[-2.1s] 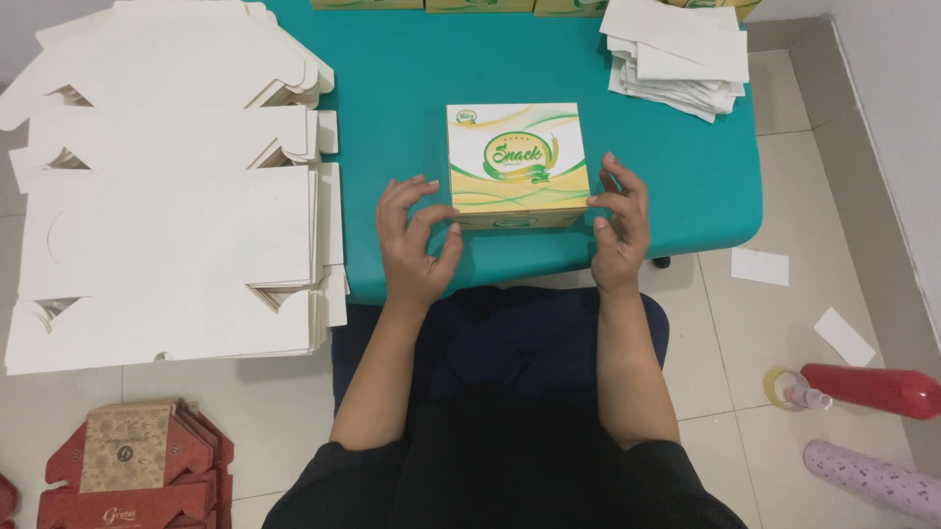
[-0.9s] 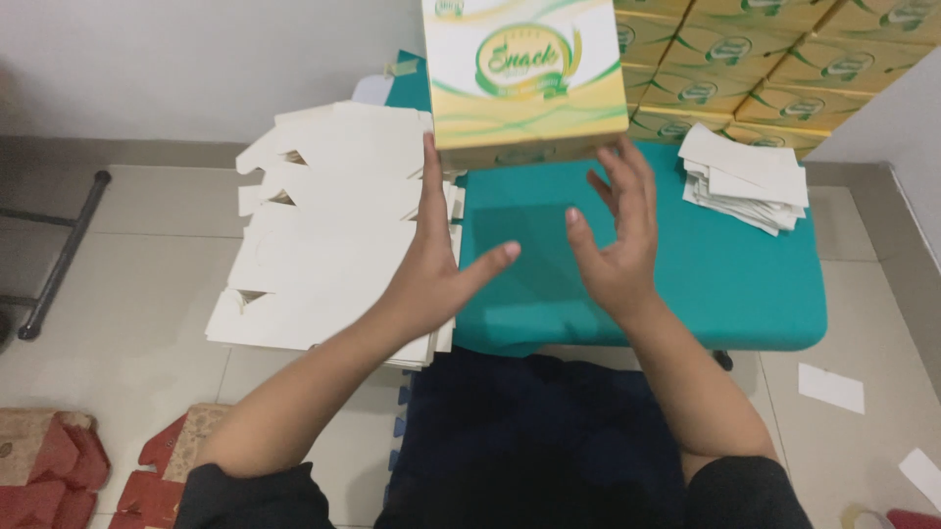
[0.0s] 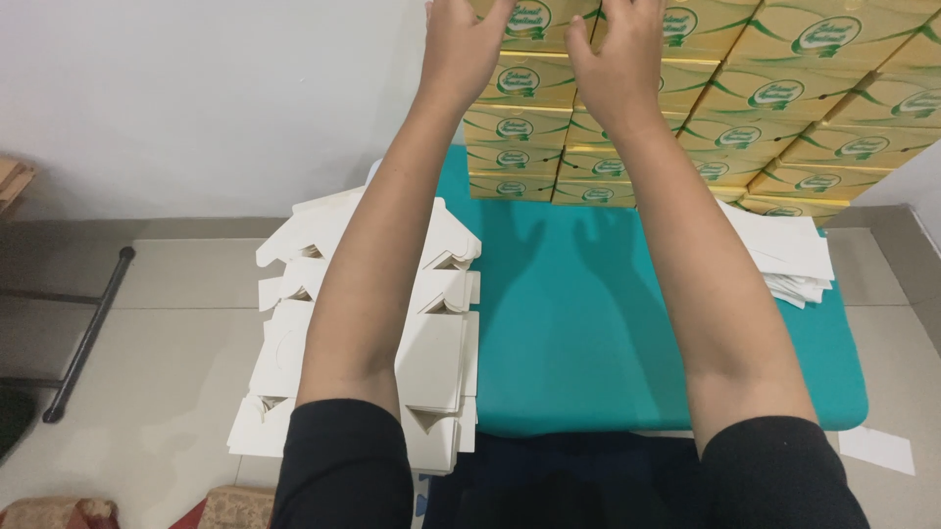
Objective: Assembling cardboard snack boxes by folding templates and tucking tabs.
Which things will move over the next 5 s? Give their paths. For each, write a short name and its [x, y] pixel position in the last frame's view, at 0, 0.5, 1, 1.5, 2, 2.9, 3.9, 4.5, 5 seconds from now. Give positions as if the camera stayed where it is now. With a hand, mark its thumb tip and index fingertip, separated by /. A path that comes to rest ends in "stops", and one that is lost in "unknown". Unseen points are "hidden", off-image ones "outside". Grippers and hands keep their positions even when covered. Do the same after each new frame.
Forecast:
white and yellow cardboard box template: [394, 316] [344, 307] [329, 321] [323, 323] [376, 339] [620, 314] [616, 307] [620, 330] [629, 322]
left hand: outside [333, 404]/[319, 321] [274, 439]/[263, 370] [280, 437]/[256, 363] [332, 394]/[348, 375] [606, 424]/[619, 384] [573, 417]/[558, 356] [625, 453]/[638, 414] [633, 433]/[616, 366]
right hand: [578, 21]/outside [417, 408]/[400, 360] [399, 444]/[390, 389] [397, 423]/[393, 410] [511, 393]/[473, 383] [608, 402]/[614, 364] [648, 408]/[659, 373] [677, 430]/[662, 402] [683, 305]/[661, 286]

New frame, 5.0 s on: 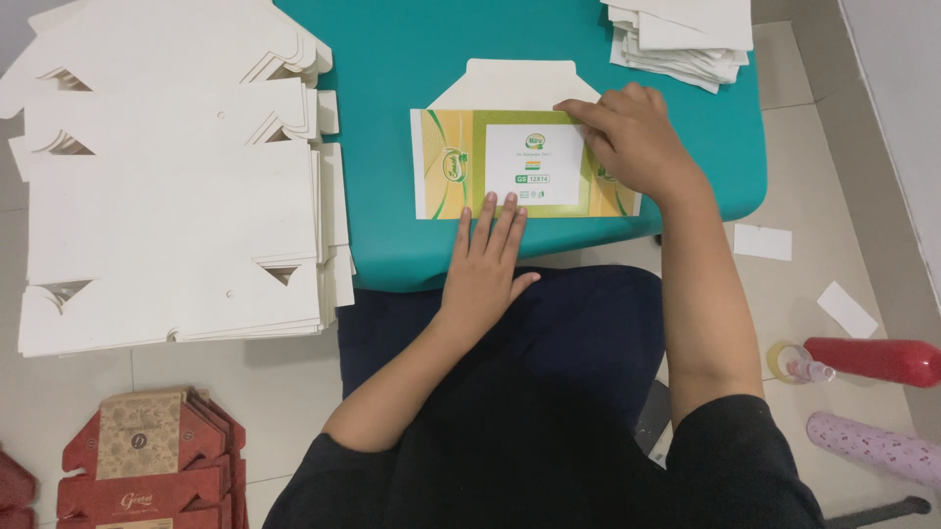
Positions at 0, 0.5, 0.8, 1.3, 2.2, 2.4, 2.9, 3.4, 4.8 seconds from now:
white and yellow cardboard box template: [525, 147] [524, 143] [530, 140] [534, 136] [529, 141] [531, 142] [530, 143] [533, 146] [542, 128]
left hand: [540, 274]/[520, 207] [543, 286]/[522, 208] [466, 145]/[414, 94] [522, 264]/[510, 206] [526, 258]/[520, 206] [510, 256]/[488, 214] [501, 272]/[485, 215] [501, 276]/[487, 218] [449, 161]/[418, 119]
right hand: [589, 127]/[565, 108] [560, 232]/[557, 200] [561, 226]/[560, 194] [543, 214]/[543, 200] [535, 214]/[532, 207] [581, 217]/[573, 211] [500, 222]/[496, 208] [636, 222]/[625, 217] [567, 237]/[582, 205]

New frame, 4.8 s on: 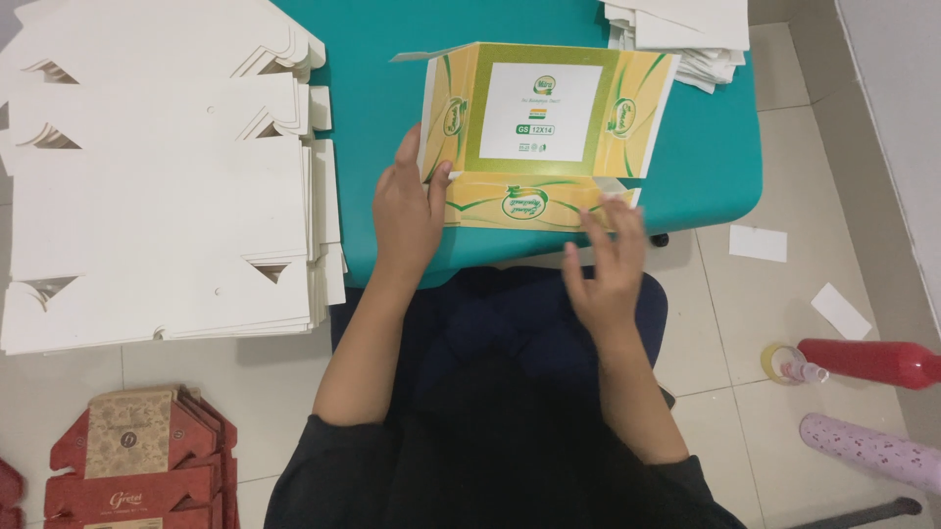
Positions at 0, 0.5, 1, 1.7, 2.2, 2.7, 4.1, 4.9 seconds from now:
white and yellow cardboard box template: [538, 135] [521, 147] [521, 150] [515, 152] [548, 154] [930, 202] [572, 171] [575, 170]
left hand: [446, 169]/[416, 128] [501, 294]/[487, 230] [502, 297]/[506, 232] [504, 290]/[500, 233] [511, 300]/[500, 243] [516, 307]/[516, 260] [445, 240]/[426, 213] [474, 281]/[463, 243]
right hand: [565, 242]/[579, 210] [496, 242]/[499, 229] [597, 234]/[598, 231] [608, 235]/[591, 228] [632, 180]/[631, 175] [880, 333]/outside [466, 282]/[472, 230] [495, 272]/[474, 233]

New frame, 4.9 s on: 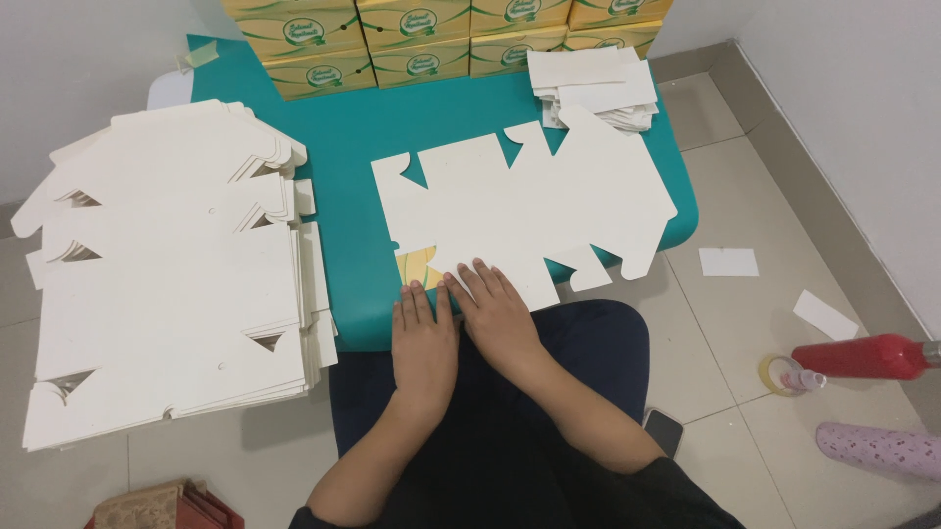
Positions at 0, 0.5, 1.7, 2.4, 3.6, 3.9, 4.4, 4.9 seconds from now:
white and yellow cardboard box template: [526, 210] [527, 212] [523, 205] [524, 204] [499, 209] stops
left hand: [453, 320]/[439, 286] [455, 317]/[439, 285] [457, 309]/[453, 281] [475, 313]/[452, 277] [533, 302]/[531, 250] [537, 301]/[531, 254] [534, 298]/[530, 254] [532, 292]/[528, 251]
right hand: [471, 309]/[447, 276] [468, 313]/[446, 277] [463, 288]/[458, 272] [522, 282]/[528, 260] [550, 246]/[570, 215] [537, 265]/[533, 255] [544, 291]/[536, 259] [540, 287]/[531, 232]

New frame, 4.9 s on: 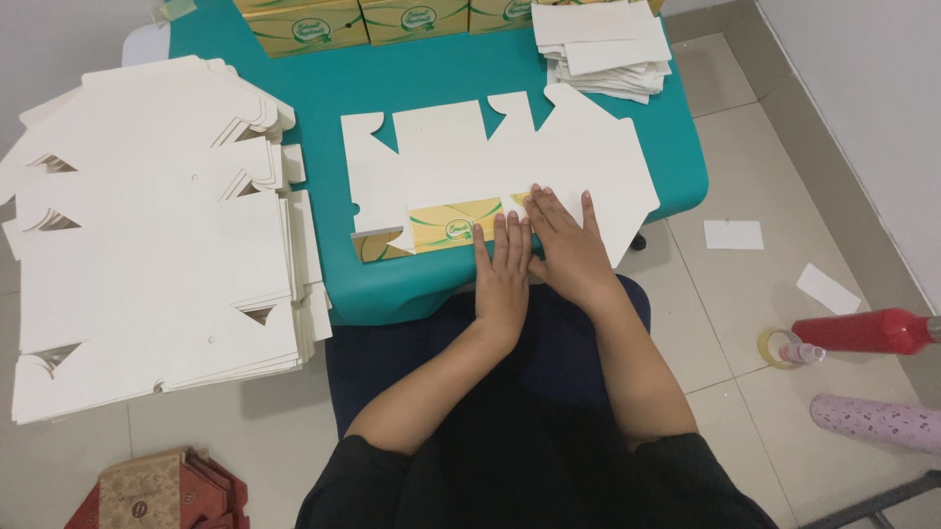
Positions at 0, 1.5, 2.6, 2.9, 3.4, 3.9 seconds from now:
white and yellow cardboard box template: [497, 175] [491, 171] [486, 171] [494, 189] [484, 210] [495, 251]
left hand: [529, 265]/[526, 222] [551, 274]/[560, 212] [555, 270]/[574, 215] [580, 350]/[578, 321] [552, 353]/[550, 311] [501, 331]/[488, 288]
right hand: [539, 260]/[530, 202] [617, 222]/[607, 205] [595, 152]/[610, 138] [606, 221]/[624, 207] [661, 242]/[643, 230] [663, 319]/[645, 289]

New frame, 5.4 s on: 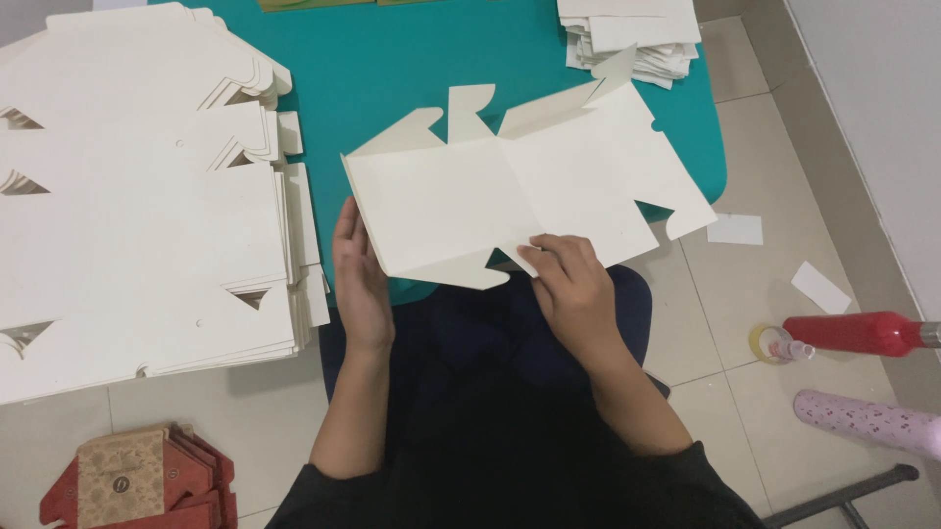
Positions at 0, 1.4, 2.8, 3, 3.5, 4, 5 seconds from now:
white and yellow cardboard box template: [522, 184] [525, 166] [527, 158] [526, 157] [522, 141] [517, 139] [529, 144]
left hand: [342, 244]/[350, 202] [424, 245]/[403, 216] [507, 248]/[501, 207] [513, 245]/[499, 205] [536, 246]/[537, 190] [534, 248]/[536, 192] [529, 260]/[536, 197]
right hand: [533, 261]/[516, 248] [452, 243]/[441, 215] [537, 255]/[534, 217] [574, 265]/[572, 219] [569, 173]/[581, 158] [615, 200]/[606, 180] [662, 178]/[681, 163]

